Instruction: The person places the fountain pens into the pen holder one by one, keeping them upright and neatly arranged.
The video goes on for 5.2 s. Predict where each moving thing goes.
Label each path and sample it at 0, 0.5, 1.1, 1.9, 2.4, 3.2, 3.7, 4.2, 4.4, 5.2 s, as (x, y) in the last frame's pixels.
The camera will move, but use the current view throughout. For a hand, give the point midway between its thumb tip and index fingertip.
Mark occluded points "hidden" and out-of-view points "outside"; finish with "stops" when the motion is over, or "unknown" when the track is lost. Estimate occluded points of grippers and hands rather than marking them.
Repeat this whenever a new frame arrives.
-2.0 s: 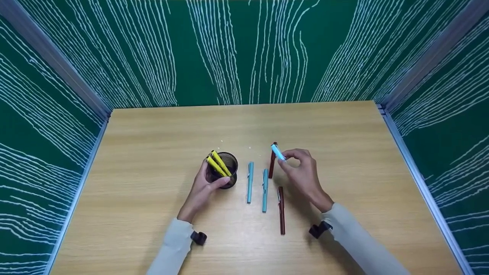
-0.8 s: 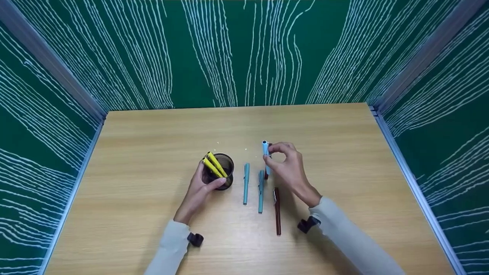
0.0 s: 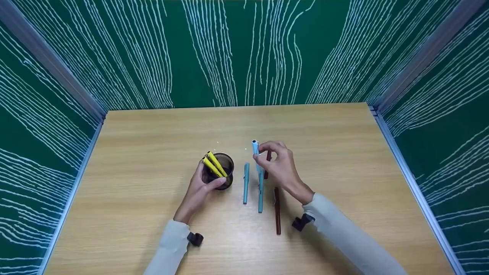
light blue fountain pen: (257, 157) (249, 155) (236, 154) (225, 158) (223, 163) (216, 167) stops
right hand: (265, 152) (257, 151) (244, 149) (233, 155) (232, 160) (235, 161) (250, 162) (260, 166) (264, 167) (284, 176)

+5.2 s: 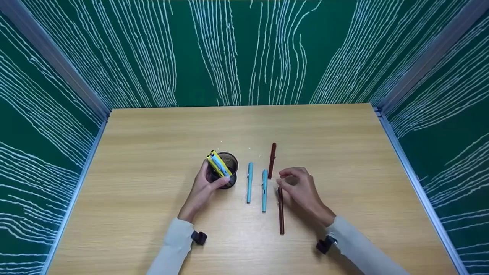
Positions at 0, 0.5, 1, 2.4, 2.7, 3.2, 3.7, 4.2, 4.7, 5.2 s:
dark red fountain pen: (281, 211) (281, 211) (281, 211) (283, 204) (286, 200) (290, 192) (291, 186) (287, 181) (284, 178) (281, 174)
right hand: (288, 176) (293, 187) (291, 195) (288, 202) (292, 199) (294, 191) (295, 185) (293, 180) (290, 175) (287, 169)

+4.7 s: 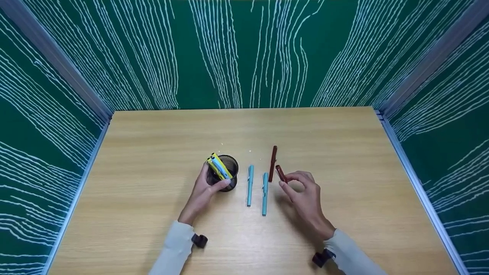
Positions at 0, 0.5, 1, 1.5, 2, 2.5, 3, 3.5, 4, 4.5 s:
dark red fountain pen: (285, 182) (281, 177) (270, 167) (256, 160) (247, 154) (236, 155) (234, 157) (230, 162) (231, 162) (223, 160)
right hand: (291, 179) (288, 173) (278, 163) (264, 157) (254, 151) (243, 151) (241, 154) (238, 160) (237, 162) (251, 162)

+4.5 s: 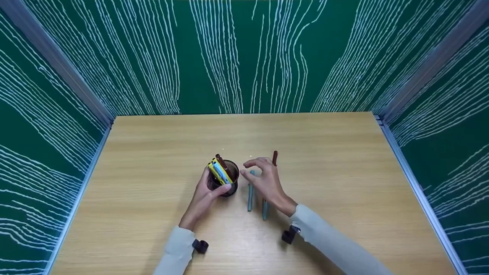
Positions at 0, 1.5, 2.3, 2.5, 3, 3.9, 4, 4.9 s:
dark red fountain pen: (274, 163) (274, 163) (274, 163) (272, 167) (276, 165) (284, 163) stops
right hand: (252, 167) (286, 163) (282, 162) (282, 162) (285, 163) (292, 163) stops

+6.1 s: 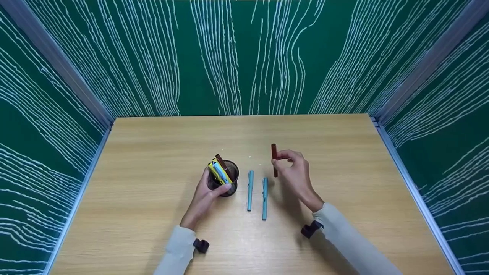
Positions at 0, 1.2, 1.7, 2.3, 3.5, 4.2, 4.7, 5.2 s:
dark red fountain pen: (275, 160) (260, 160) (251, 159) (239, 159) (227, 165) stops
right hand: (283, 157) (268, 157) (258, 156) (247, 156) (235, 165) (236, 170) (250, 168) (264, 170)

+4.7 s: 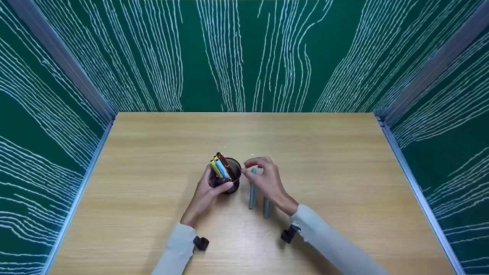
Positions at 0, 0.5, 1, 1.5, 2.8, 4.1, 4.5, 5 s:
light blue fountain pen: (267, 201) (267, 201) (267, 201) (267, 201) (271, 190) (279, 189) (277, 186) (274, 186)
right hand: (253, 166) (267, 168) (275, 173) (276, 179) (275, 188) (281, 183) (280, 179) (279, 178)

